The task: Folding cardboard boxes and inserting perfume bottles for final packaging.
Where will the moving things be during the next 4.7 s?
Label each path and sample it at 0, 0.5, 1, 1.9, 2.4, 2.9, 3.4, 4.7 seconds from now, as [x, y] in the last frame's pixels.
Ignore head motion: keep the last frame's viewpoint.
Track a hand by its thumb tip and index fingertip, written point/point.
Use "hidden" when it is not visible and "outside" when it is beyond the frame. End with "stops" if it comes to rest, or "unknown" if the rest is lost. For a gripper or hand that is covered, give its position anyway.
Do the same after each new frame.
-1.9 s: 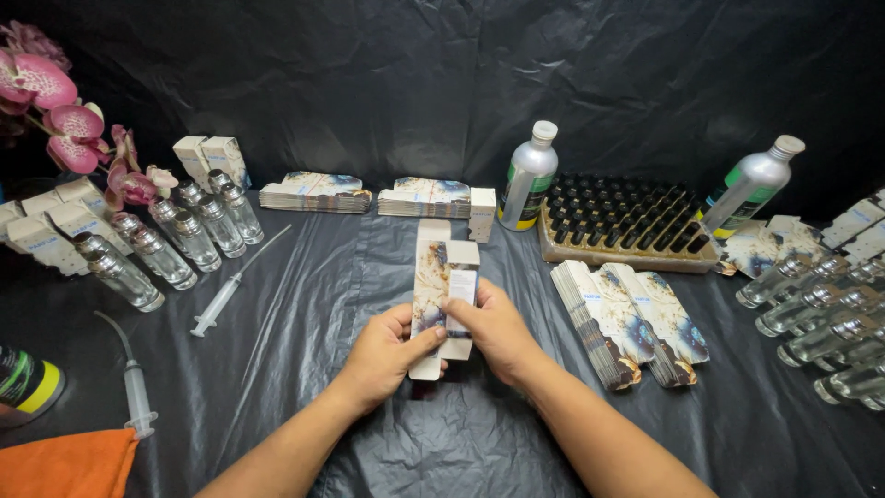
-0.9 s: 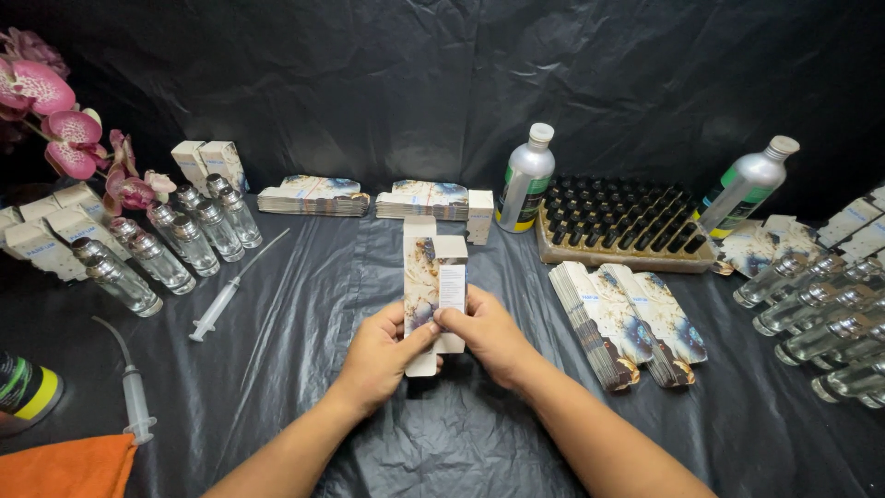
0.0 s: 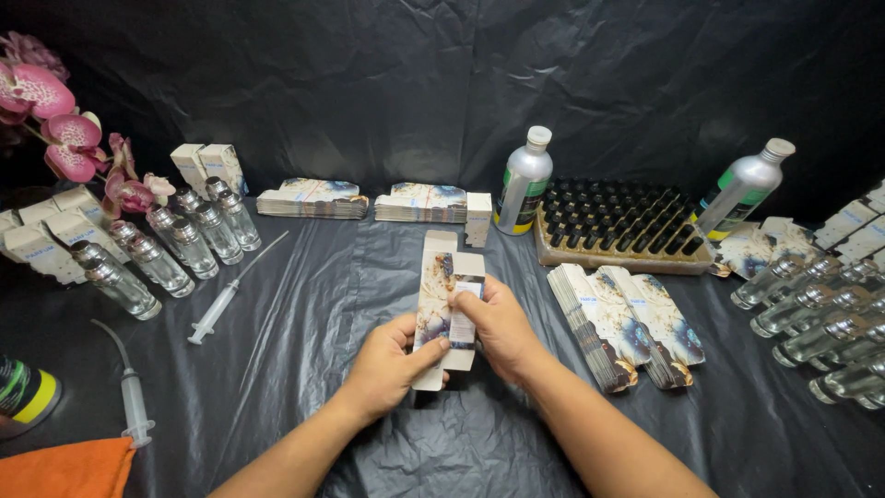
marble-patterned cardboard perfume box: [448, 307] [443, 294] [410, 293] [447, 338] [443, 321] [436, 324] [437, 330] [455, 363]
left hand: [448, 342]/[451, 328] [425, 328]/[417, 311] [398, 287]/[392, 280] [433, 322]/[431, 328] [422, 326]/[417, 318] [427, 332]/[411, 279] [434, 342]/[418, 274] [449, 371]/[450, 321]
right hand: [451, 295]/[446, 286] [462, 281]/[475, 263] [415, 332]/[417, 294] [432, 315]/[431, 281] [451, 284]/[447, 261] [442, 298]/[450, 265] [439, 301]/[430, 287] [448, 292]/[448, 287]

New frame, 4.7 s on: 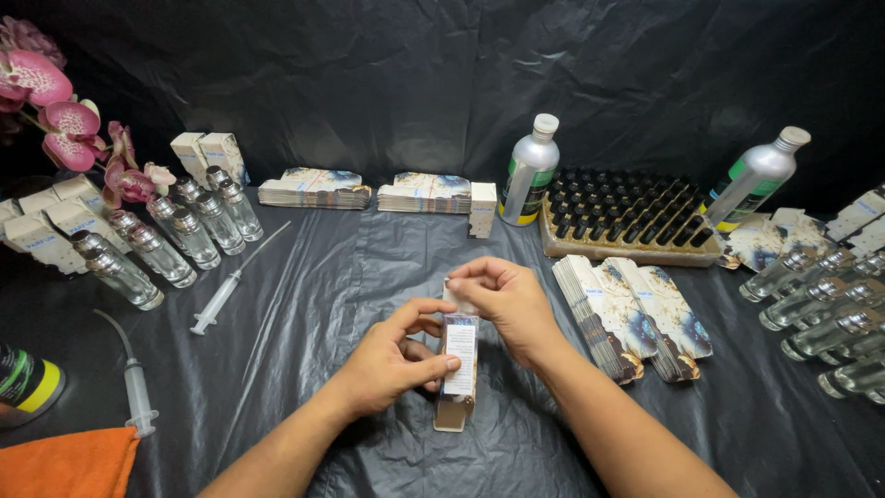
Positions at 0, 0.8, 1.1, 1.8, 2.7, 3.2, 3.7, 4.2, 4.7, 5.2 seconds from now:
marble-patterned cardboard perfume box: [459, 357] [456, 355] [455, 354] [453, 351] [447, 343] [445, 343] [436, 334] [435, 288] [442, 309] [444, 326]
left hand: [453, 365]/[454, 314] [452, 364]/[452, 313] [450, 362]/[451, 310] [449, 361]/[450, 310] [440, 346]/[436, 295] [439, 346]/[426, 298] [430, 328]/[419, 271] [406, 305]/[380, 265] [448, 356]/[419, 265] [449, 354]/[440, 287]
right hand: [452, 285]/[452, 280] [451, 285]/[442, 278] [462, 283]/[443, 281] [455, 280]/[446, 279] [457, 284]/[445, 284] [457, 287]/[443, 286] [444, 295]/[430, 268] [452, 291]/[466, 230] [448, 295]/[452, 249] [450, 311]/[453, 281]

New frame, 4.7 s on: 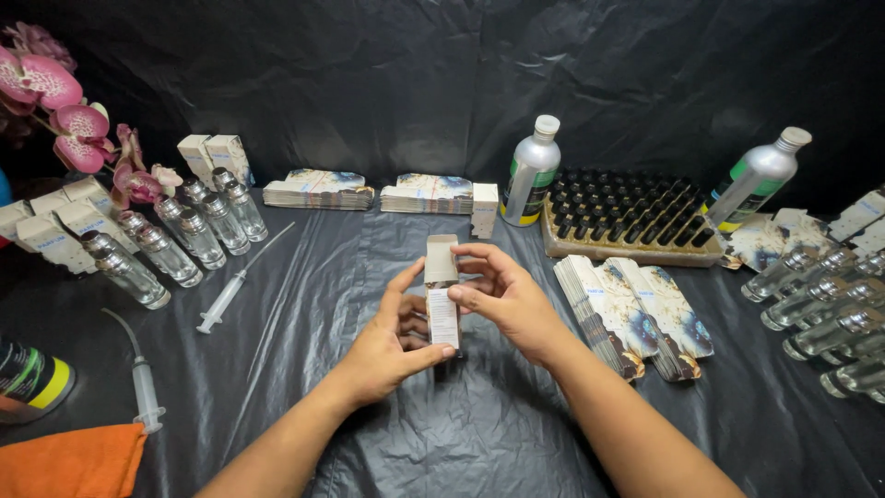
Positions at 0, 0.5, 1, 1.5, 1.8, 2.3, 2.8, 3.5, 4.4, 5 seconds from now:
marble-patterned cardboard perfume box: [442, 307] [445, 324] [458, 346] [457, 346] [460, 347] [455, 345] [458, 348] [460, 350] [456, 345] [447, 346]
left hand: [449, 354]/[420, 264] [450, 352]/[441, 285] [459, 371]/[462, 311] [458, 370]/[461, 309] [461, 371]/[464, 310] [457, 367]/[458, 305] [459, 372]/[460, 308] [461, 374]/[462, 310] [456, 367]/[457, 304] [451, 372]/[449, 300]
right hand: [449, 293]/[453, 248] [451, 310]/[454, 280] [456, 282]/[468, 283] [459, 281]/[452, 277] [453, 286]/[456, 284] [460, 279]/[452, 277] [453, 287]/[453, 282] [452, 288]/[454, 284] [470, 272]/[455, 259] [447, 313]/[437, 261]

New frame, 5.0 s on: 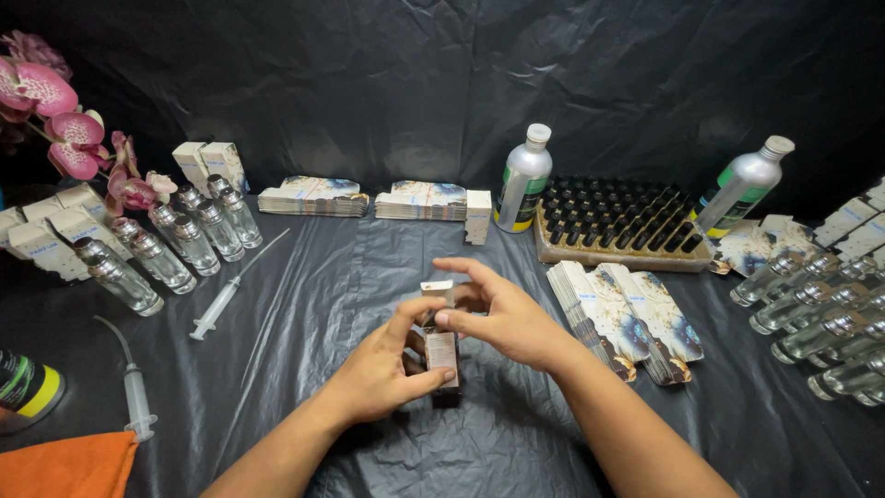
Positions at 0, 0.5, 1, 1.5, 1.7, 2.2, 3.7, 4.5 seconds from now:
marble-patterned cardboard perfume box: [441, 351] [439, 335] [433, 327] [433, 325] [431, 327] [429, 326] [424, 331] [428, 339]
left hand: [444, 377]/[443, 306] [440, 357]/[415, 270] [435, 345]/[426, 293] [433, 342]/[426, 297] [431, 342]/[427, 300] [428, 343]/[421, 299] [433, 344]/[422, 296] [435, 352]/[429, 296]
right hand: [440, 318]/[431, 267] [461, 285]/[453, 240] [485, 264]/[482, 229] [683, 187]/[679, 175] [703, 195]/[706, 184] [683, 203]/[692, 193] [421, 297]/[425, 255] [430, 306]/[436, 242]

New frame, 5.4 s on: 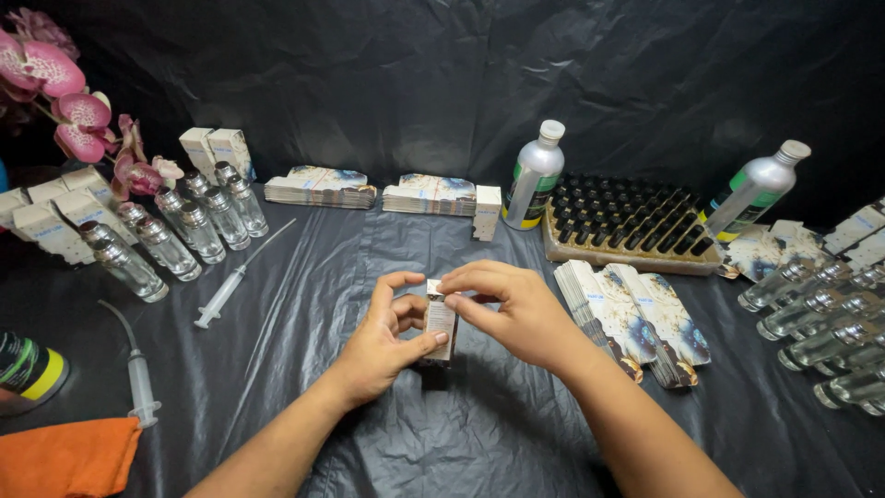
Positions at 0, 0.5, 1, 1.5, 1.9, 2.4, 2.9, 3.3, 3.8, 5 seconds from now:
marble-patterned cardboard perfume box: [438, 326] [420, 298] [432, 287] [431, 299] [418, 254] [461, 211] [465, 210] [464, 209] [465, 209] [472, 210]
left hand: [443, 338]/[421, 281] [425, 310]/[394, 255] [431, 312]/[414, 259] [423, 311]/[406, 272] [411, 256]/[389, 226] [459, 220]/[457, 185] [457, 225]/[454, 175] [457, 228]/[454, 177] [458, 228]/[455, 177] [464, 230]/[461, 183]
right hand: [448, 298]/[439, 288] [406, 357]/[438, 272] [441, 313]/[432, 287] [455, 309]/[437, 268] [489, 280]/[491, 249] [508, 287]/[508, 280] stops

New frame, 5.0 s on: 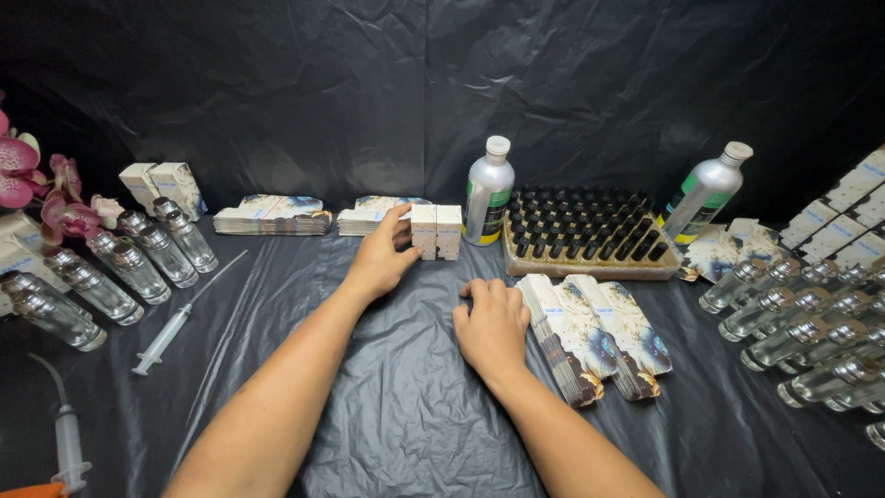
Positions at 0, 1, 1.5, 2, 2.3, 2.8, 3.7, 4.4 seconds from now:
marble-patterned cardboard perfume box: [632, 326] [632, 326] [632, 326] [632, 326] [632, 331] [587, 315] [395, 356] [389, 317]
left hand: [419, 252]/[413, 204] [419, 252]/[412, 206] [408, 257]/[396, 206] [383, 346]/[382, 300] [378, 343]/[373, 308] [379, 344]/[378, 315] [383, 334]/[402, 315] [402, 346]/[403, 345]
right hand: [466, 308]/[465, 300] [466, 308]/[465, 300] [465, 301]/[467, 288] [586, 283]/[610, 269] [594, 316]/[624, 278] [587, 270]/[588, 265] [405, 297]/[409, 300] [378, 337]/[387, 329]

